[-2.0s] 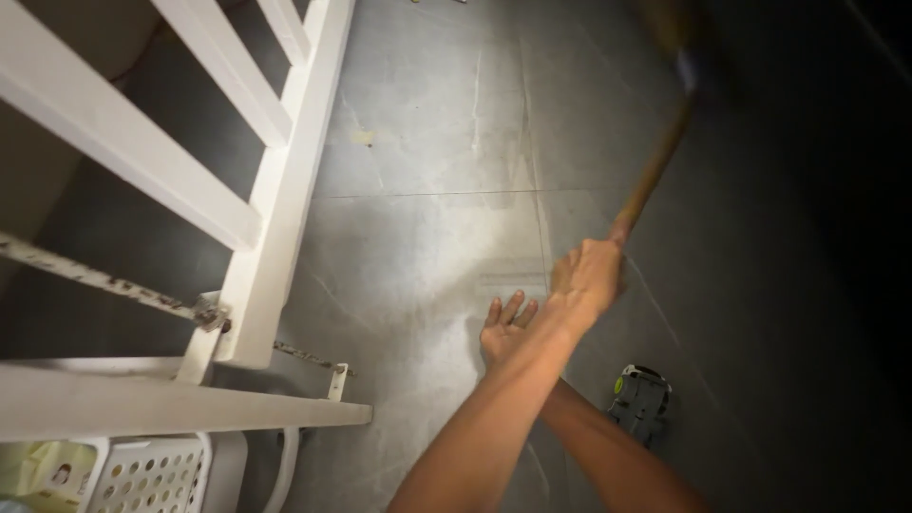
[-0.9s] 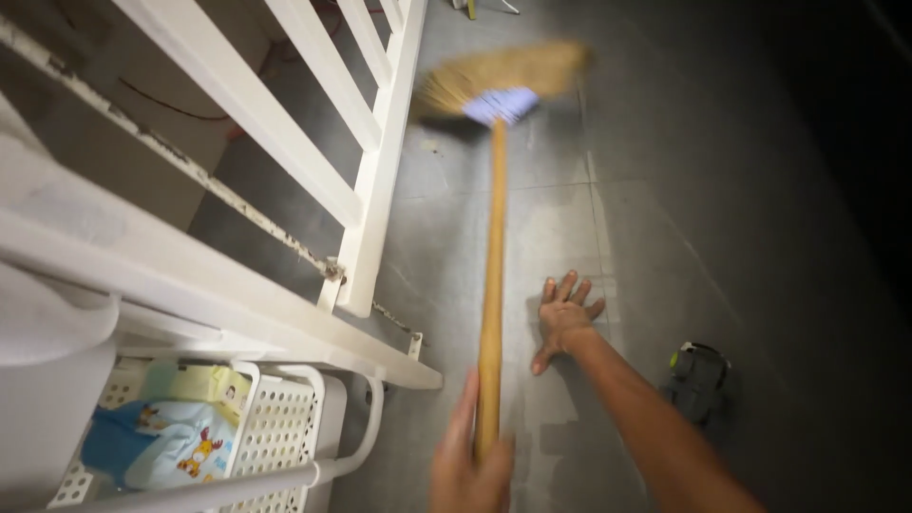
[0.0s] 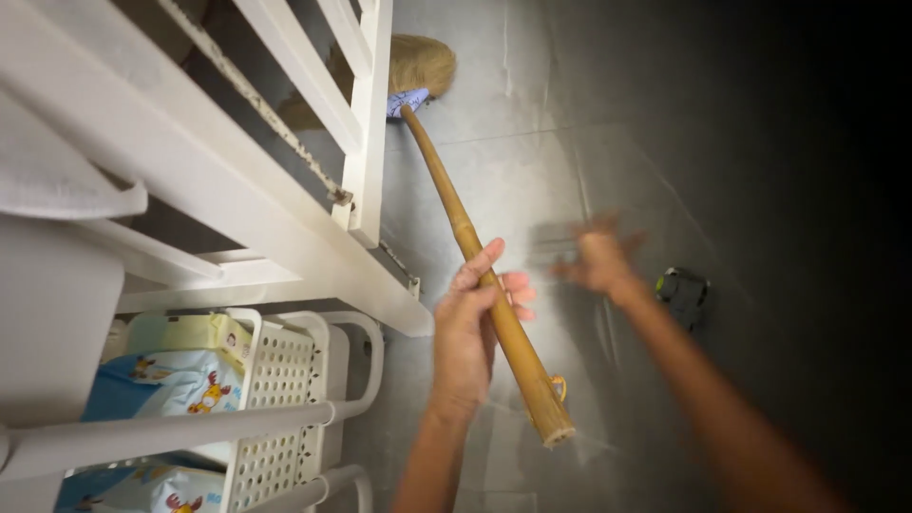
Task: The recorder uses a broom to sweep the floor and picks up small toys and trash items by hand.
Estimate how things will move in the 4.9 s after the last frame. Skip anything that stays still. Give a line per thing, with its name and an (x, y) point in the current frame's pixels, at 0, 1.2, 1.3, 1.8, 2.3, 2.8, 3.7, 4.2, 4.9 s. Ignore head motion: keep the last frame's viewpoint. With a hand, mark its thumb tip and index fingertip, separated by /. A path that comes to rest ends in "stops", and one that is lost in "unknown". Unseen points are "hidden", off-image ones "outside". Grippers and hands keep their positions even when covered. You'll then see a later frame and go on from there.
grass broom with bamboo handle: (425, 145) (494, 153) (516, 152) (548, 213) outside hidden hidden hidden hidden
toy truck with green wheels: (684, 298) (690, 287) (674, 288) (643, 285) (581, 470) outside hidden hidden hidden
left hand: (490, 286)/(490, 241) (558, 343)/(552, 333) (572, 365)/(563, 351) outside outside unknown
right hand: (558, 277)/(575, 230) (669, 304)/(746, 241) (653, 303)/(728, 231) (616, 324)/(710, 183) outside/(626, 342) outside unknown

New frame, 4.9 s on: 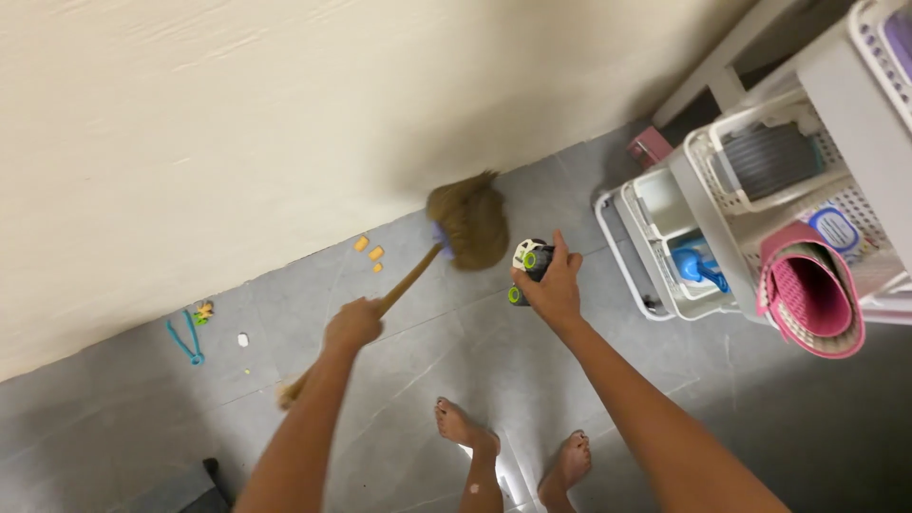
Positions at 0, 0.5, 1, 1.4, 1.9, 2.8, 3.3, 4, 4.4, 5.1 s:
grass broom with bamboo handle: (428, 259) (275, 337) (415, 259) (537, 224) (467, 227) (466, 258) (477, 247) stops
toy truck with green wheels: (530, 265) (443, 275) (448, 251) (554, 227) (560, 198) (512, 211) (525, 200) (545, 184) stops
pink toy box: (650, 147) (650, 147) (650, 147) (650, 147) (650, 147) (650, 147) (650, 147) (651, 151) (658, 154) (640, 163)
left hand: (378, 323)/(384, 307) (215, 436)/(220, 415) (328, 376)/(336, 343) (507, 268)/(506, 260) (404, 273)/(408, 264) (441, 289)/(431, 283) (507, 207)/(498, 193) (547, 195)/(540, 182) stops
right hand: (514, 272)/(563, 232) (431, 285)/(472, 234) (430, 264)/(474, 211) (537, 234)/(582, 191) (545, 204)/(584, 166) (507, 210)/(528, 186) (514, 201)/(525, 180) (601, 152)/(628, 134) (618, 146)/(656, 130) (619, 143)/(637, 137)

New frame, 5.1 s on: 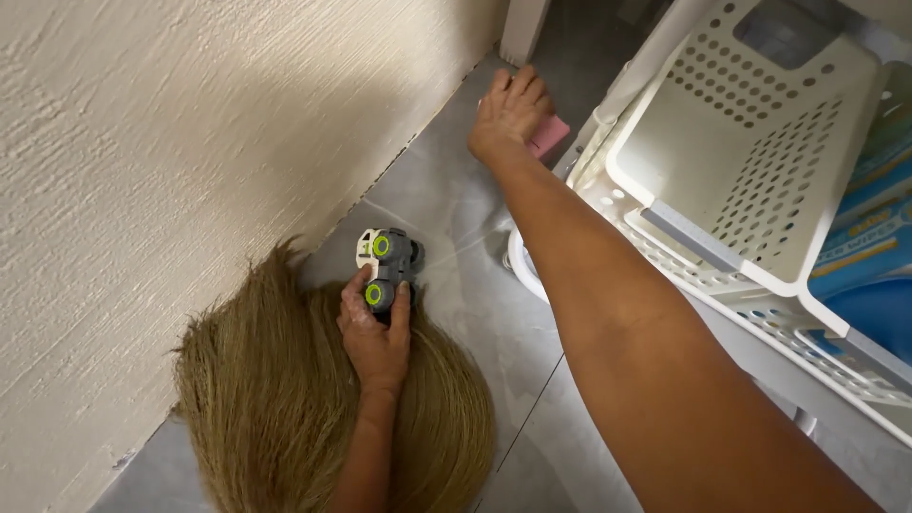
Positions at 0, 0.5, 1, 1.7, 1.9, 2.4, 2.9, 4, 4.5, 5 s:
toy truck with green wheels: (386, 266) (362, 258) (248, 271) (506, 173) (758, 118) (763, 55) (733, 113) (729, 236) (567, 338) (519, 392)
pink toy box: (539, 131) (452, 152) (359, 167) outside outside (884, 107) (882, 136) outside stops
white tiered rolling cart: (755, 185) (755, 185) (755, 185) (755, 185) (755, 185) (755, 185) (755, 185) outside outside (752, 76)
left hand: (403, 292)/(367, 272) (376, 276)/(335, 254) (242, 284)/(231, 272) (441, 176)/(452, 163) (734, 109)/(624, 87) (768, 78)/(691, 9) (701, 138)/(691, 58) (676, 13)/outside (438, 126)/outside (305, 281)/(234, 200)
right hand: (483, 111)/(511, 83) (425, 157)/(479, 102) (335, 185)/(376, 45) (786, 119)/(712, 115) (904, 67)/(814, 73) (720, 76)/(712, 61) (684, 108)/(695, 74) (656, 297)/(665, 226) (558, 399)/(524, 336) (555, 423)/(497, 383)

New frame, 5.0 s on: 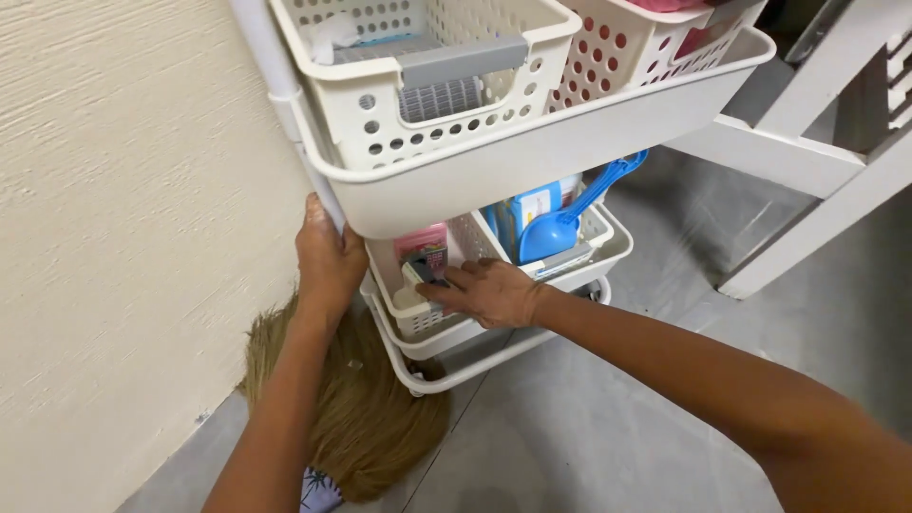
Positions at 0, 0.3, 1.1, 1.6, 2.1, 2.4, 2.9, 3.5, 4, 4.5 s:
grass broom with bamboo handle: (349, 435) (349, 435) (349, 435) (349, 435) (349, 435) (349, 435) (349, 435) (349, 435) (349, 435) outside
toy truck with green wheels: (425, 276) (419, 286) (419, 297) (440, 279) (454, 268) (463, 276) (466, 261) (479, 248) stops
white tiered rolling cart: (492, 164) (463, 185) (434, 189) (424, 156) (426, 153) (427, 162) (440, 153) (441, 155) (447, 162) (461, 166)
left hand: (350, 217)/(336, 197) (342, 249)/(324, 231) (346, 243)/(335, 236) (380, 209)/(376, 219) (393, 214)/(389, 236) (398, 216)/(397, 245) (403, 203)/(405, 229) (412, 262)/(401, 258) (352, 416)/(332, 421) outside/(337, 455)
right hand: (455, 311)/(422, 284) (451, 324)/(417, 304) (464, 317)/(429, 305) (485, 280)/(447, 270) (493, 276)/(454, 260) (484, 301)/(451, 279) (494, 277)/(477, 261) (453, 337)/(424, 300) (375, 229)/(383, 236) (383, 203)/(390, 220)

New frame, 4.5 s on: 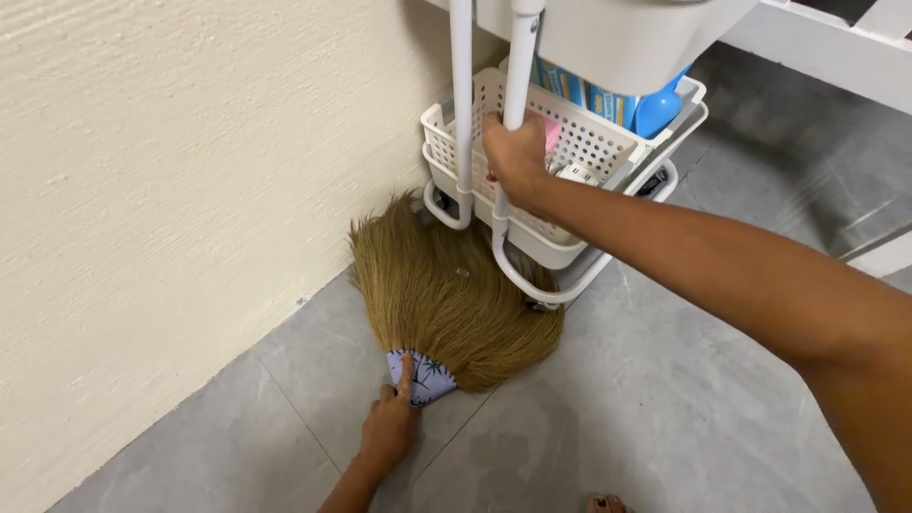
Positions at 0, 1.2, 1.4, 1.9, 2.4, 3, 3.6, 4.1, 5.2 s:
grass broom with bamboo handle: (420, 375) (359, 395) (328, 378) (211, 402) (86, 304) (31, 17) outside hidden hidden
white tiered rolling cart: (570, 86) (577, 121) outside stops
left hand: (420, 413)/(403, 356) (360, 413)/(384, 356) (324, 386)/(350, 338) (229, 406)/(262, 356) (201, 344)/(192, 323) (262, 248)/(255, 245) outside unknown
right hand: (487, 114)/(490, 134) (497, 135)/(508, 146) (482, 199)/(515, 178) (360, 258)/(370, 248) (269, 315)/(254, 238) (265, 284)/(251, 272) (70, 292)/(69, 280) outside unknown

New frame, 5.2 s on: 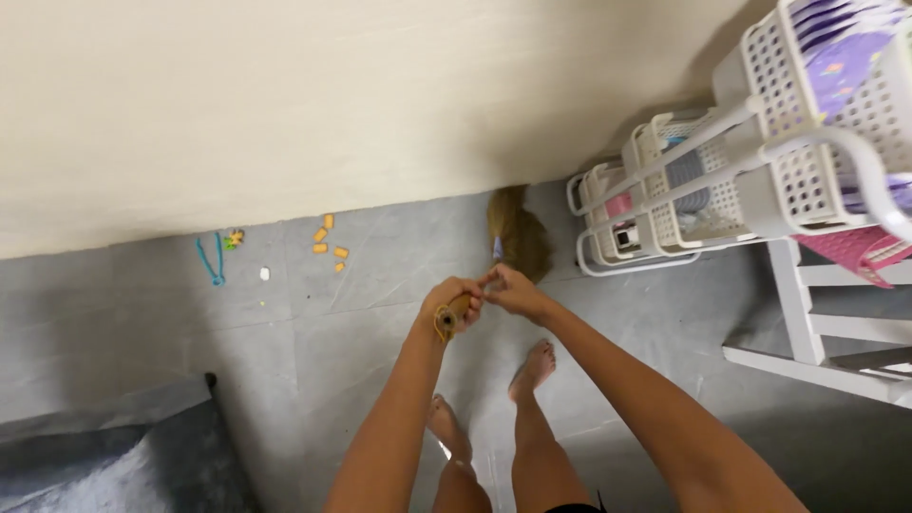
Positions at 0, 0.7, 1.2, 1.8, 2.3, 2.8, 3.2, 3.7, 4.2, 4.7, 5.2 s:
grass broom with bamboo handle: (496, 259) (267, 306) (425, 314) (814, 382) (727, 375) (510, 362) (575, 332) (532, 394) (305, 343) (248, 390) (171, 405)
left hand: (478, 291)/(483, 285) (291, 349)/(290, 351) (417, 378)/(416, 381) (838, 462)/(826, 464) (702, 397)/(697, 397) (529, 402)/(530, 406) (608, 423)/(590, 405) (523, 433)/(521, 436) (347, 396)/(348, 395) (307, 512)/(292, 479) (241, 435)/(244, 436)
right hand: (480, 300)/(482, 288) (380, 306)/(385, 299) (436, 320)/(434, 309) (725, 355)/(719, 344) (734, 372)/(729, 368) (642, 346)/(636, 340) (592, 336)/(587, 327) (547, 342)/(545, 334) (405, 351)/(403, 341) (313, 337)/(307, 327) (236, 347)/(237, 341)

